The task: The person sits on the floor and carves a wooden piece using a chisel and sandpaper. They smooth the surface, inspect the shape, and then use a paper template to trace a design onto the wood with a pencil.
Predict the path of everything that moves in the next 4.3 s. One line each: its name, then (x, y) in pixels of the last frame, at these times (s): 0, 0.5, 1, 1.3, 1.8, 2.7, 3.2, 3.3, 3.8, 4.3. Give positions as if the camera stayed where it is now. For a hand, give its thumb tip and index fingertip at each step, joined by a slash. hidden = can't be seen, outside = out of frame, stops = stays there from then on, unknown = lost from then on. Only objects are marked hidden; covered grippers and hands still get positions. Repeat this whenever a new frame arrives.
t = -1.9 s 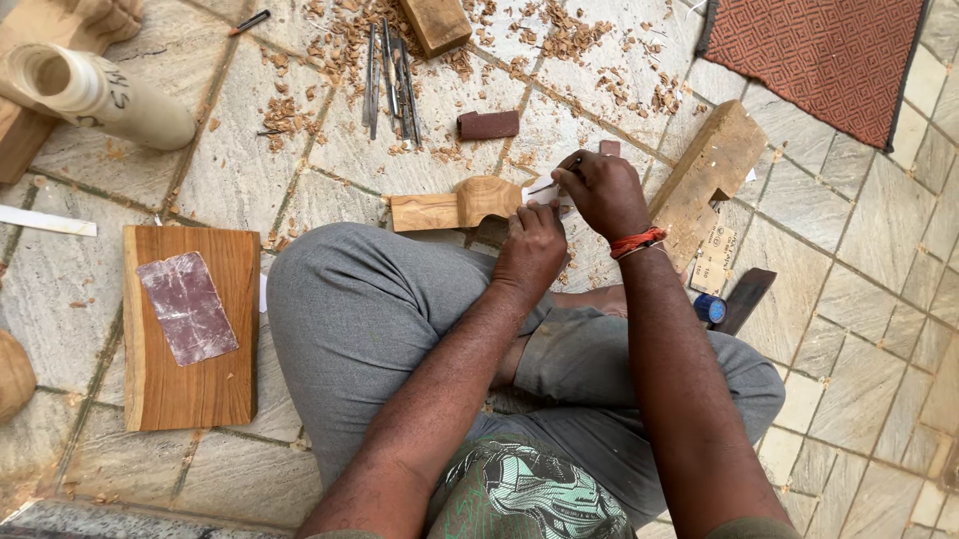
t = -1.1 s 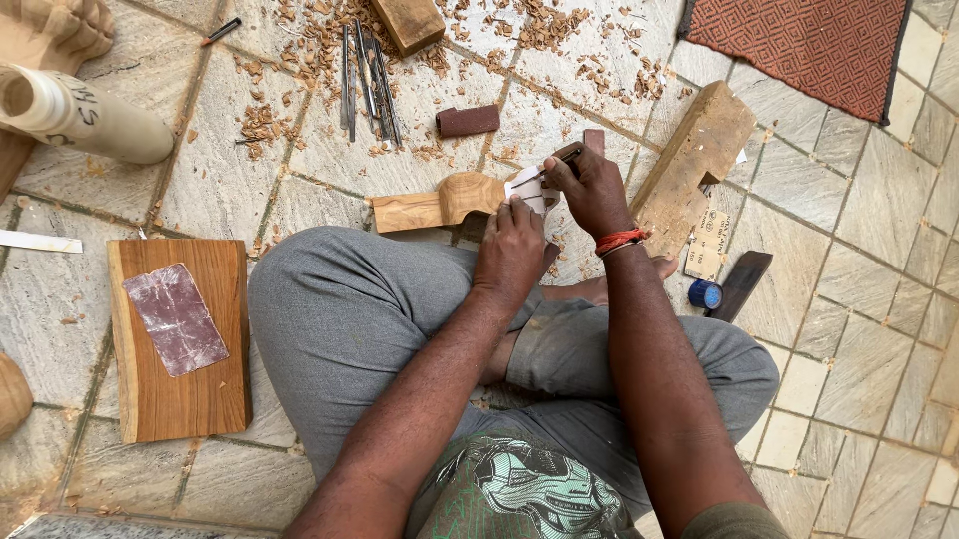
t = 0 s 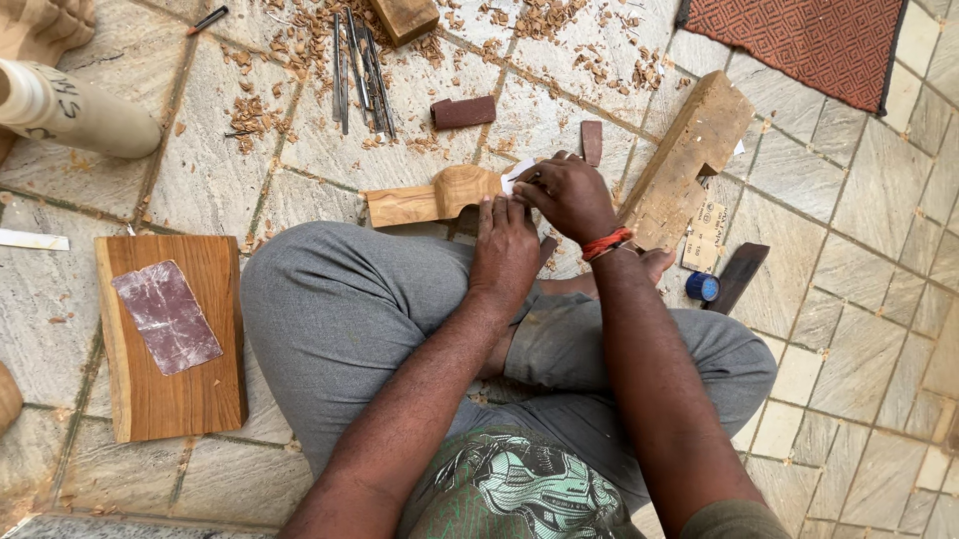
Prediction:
carved wooden furniture leg: (450, 195) (453, 197) (452, 192) (448, 201) (480, 196) (529, 232) (531, 233) (529, 232) (519, 230) (527, 238)
white paper template: (515, 180) (536, 186) (612, 178) (586, 212) stops
black pencil: (532, 180) (588, 159) (643, 181) (622, 178) (651, 259) (559, 298) (554, 301) (551, 301) (548, 309) (587, 320)
left hand: (549, 241)/(516, 206) (526, 236)/(518, 211) (497, 213)/(490, 233) (441, 190)/(451, 212) (496, 208)/(477, 196) (541, 248)/(517, 225) (542, 241)/(518, 227) (540, 240)/(517, 227) (531, 229)/(509, 224) (534, 246)/(512, 240)
right hand: (522, 188)/(533, 184) (591, 150)/(580, 144) (610, 177)/(631, 165) (606, 173)/(605, 158) (660, 236)/(640, 254) (545, 297)/(536, 290) (538, 300)/(531, 299) (540, 299)/(533, 298) (534, 310)/(532, 308) (576, 315)/(570, 308)

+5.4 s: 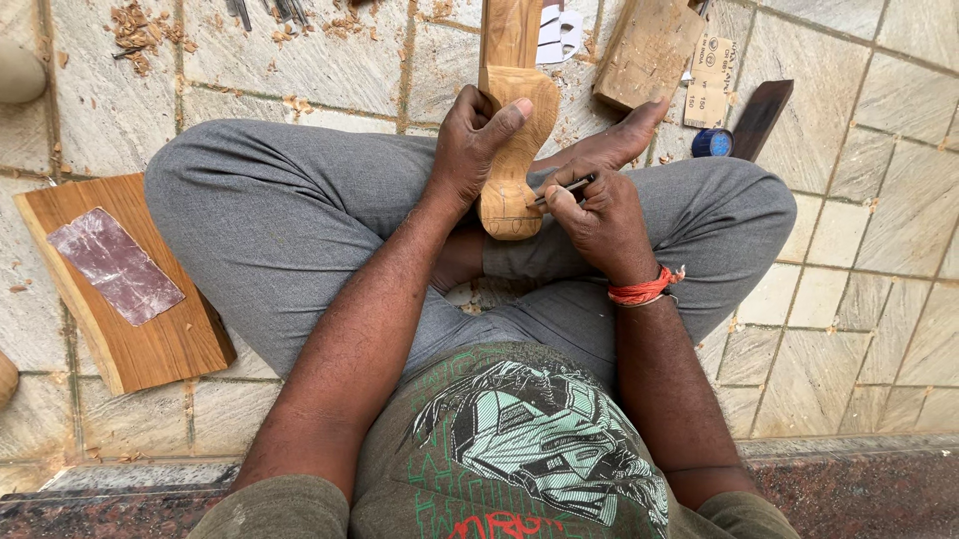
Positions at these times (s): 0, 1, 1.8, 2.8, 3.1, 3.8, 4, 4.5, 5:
carved wooden furniture leg: (517, 102) (496, 104) (501, 104) (503, 106) stops
black pencil: (563, 190) (583, 236) (539, 237) (545, 236) (545, 237) (553, 233) (554, 231) (544, 235) (544, 242)
left hand: (523, 107)/(504, 109) (514, 106)/(488, 111) (516, 108)/(488, 118) (513, 111)/(487, 119) (514, 113)/(488, 123) stops
right hand: (550, 187)/(549, 190) (567, 236)/(566, 225) (519, 233)/(518, 225) (526, 232)/(525, 224) (528, 232)/(526, 225) (534, 231)/(534, 223) (536, 227)/(537, 221) (527, 234)/(527, 225) (525, 243)/(524, 236)

